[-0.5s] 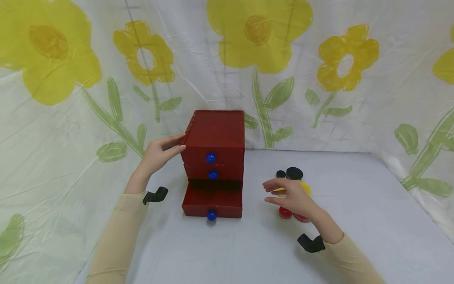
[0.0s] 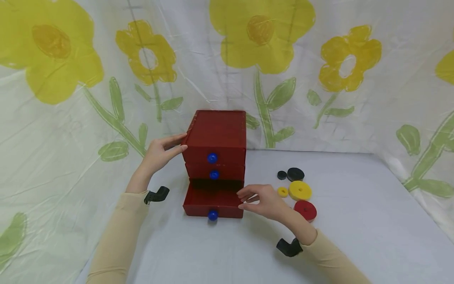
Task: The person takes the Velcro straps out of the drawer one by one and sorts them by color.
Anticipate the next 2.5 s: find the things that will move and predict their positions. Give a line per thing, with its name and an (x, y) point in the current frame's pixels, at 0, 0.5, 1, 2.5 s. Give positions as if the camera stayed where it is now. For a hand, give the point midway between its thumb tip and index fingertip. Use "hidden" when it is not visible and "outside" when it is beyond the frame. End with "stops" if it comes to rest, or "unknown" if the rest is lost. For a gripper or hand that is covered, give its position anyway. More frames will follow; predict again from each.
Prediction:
red drawer with blue knob: (214, 202) (214, 202) (213, 202) (215, 189)
right hand: (236, 202) (220, 214) (214, 221) (214, 200)

